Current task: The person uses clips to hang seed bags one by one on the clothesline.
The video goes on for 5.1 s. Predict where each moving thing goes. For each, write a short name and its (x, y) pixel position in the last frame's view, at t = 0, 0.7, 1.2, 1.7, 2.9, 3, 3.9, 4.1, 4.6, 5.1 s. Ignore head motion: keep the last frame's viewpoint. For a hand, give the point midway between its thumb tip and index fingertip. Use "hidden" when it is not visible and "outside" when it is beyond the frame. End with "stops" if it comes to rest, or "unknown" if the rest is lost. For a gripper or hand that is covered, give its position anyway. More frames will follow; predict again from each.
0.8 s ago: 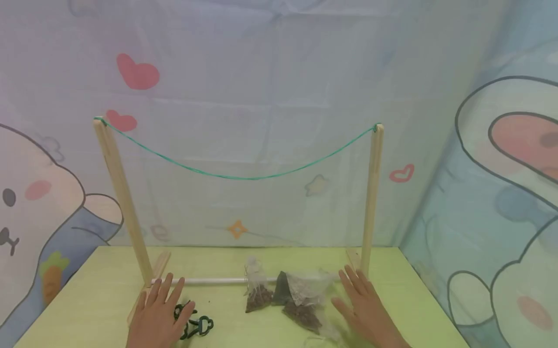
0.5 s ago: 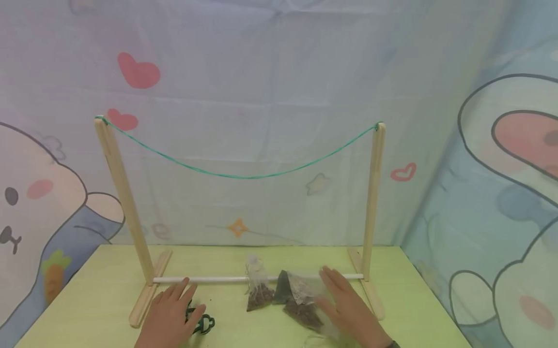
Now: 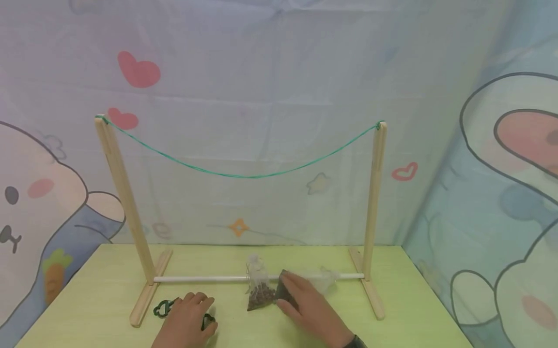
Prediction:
dark green plastic clip: (208, 321) (210, 322) (213, 318) (239, 305) (251, 300) (250, 300) (236, 295) (233, 294) (231, 294) (232, 279)
left hand: (229, 304) (224, 314) (228, 307) (253, 289) (257, 288) (257, 289) (241, 286) (238, 285) (236, 283) (236, 268)
right hand: (287, 278) (256, 296) (256, 297) (258, 288) (264, 288) (264, 288) (276, 264) (273, 260) (269, 263) (272, 265)

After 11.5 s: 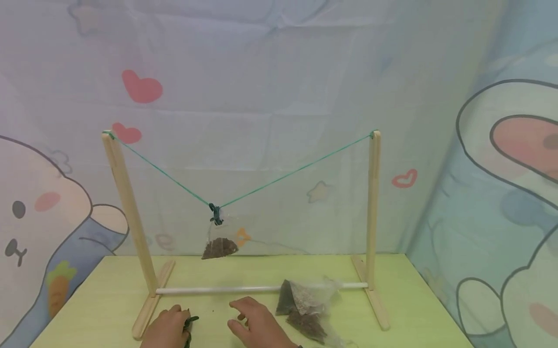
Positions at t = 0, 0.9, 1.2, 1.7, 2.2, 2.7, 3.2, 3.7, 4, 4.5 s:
dark green plastic clip: (189, 323) (218, 295) (243, 290) (249, 295) (253, 301) (250, 305) (239, 300) (235, 304) stops
mesh bag of pale seeds: (310, 295) (310, 295) (310, 295) (310, 295) (310, 295) (310, 295) (310, 295) (310, 295) (298, 293) (299, 293)
left hand: (206, 317) (235, 290) (255, 285) (263, 289) (255, 282) (258, 289) (249, 286) stops
right hand: (240, 303) (253, 284) (257, 278) (258, 283) (260, 284) (256, 286) (291, 269) (333, 279) (335, 286) (327, 273)

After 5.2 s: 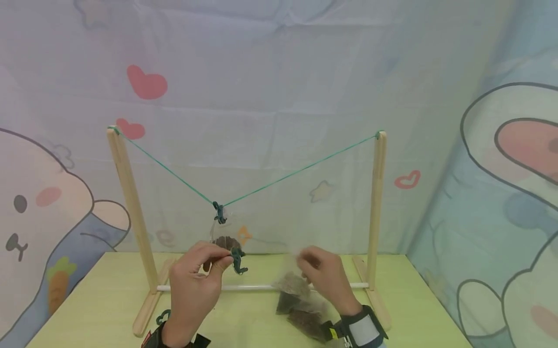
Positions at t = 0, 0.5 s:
dark green plastic clip: (237, 259) (237, 211)
mesh bag of pale seeds: (292, 278) (282, 257)
left hand: (245, 250) (244, 204)
right hand: (303, 254) (294, 232)

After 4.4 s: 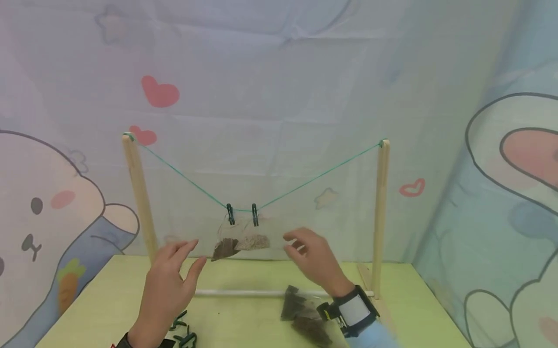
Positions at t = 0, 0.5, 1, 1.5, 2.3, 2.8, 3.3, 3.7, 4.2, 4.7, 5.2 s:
dark green plastic clip: (186, 339) (186, 339) (186, 339) (186, 339) (186, 339) (193, 331) (201, 322) (229, 308) (255, 305) (260, 306) (262, 302)
left hand: (216, 244) (218, 269) (223, 280) (209, 297) (206, 326) unknown
right hand: (291, 237) (310, 262) (311, 280) (285, 293) (246, 315) (244, 319) (254, 310) (266, 294) stops

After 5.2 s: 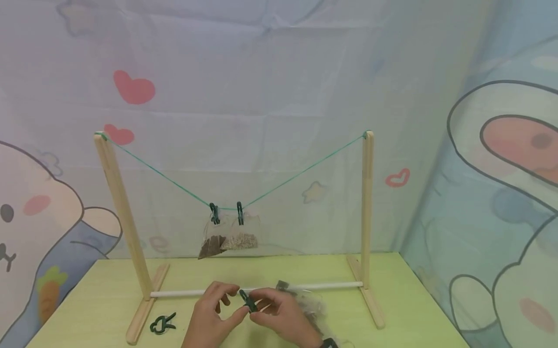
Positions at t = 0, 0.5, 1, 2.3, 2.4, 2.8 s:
dark green plastic clip: (248, 302) (243, 306) (237, 305) (246, 294) (247, 286) (253, 252)
mesh bag of black seeds: (283, 287) (283, 287) (283, 287) (287, 308) (287, 306) (278, 296)
left hand: (257, 287) (255, 289) (247, 287) (255, 281) (256, 274) (259, 242)
right hand: (258, 292) (267, 288) (318, 278) (300, 275) (299, 273) (297, 264)

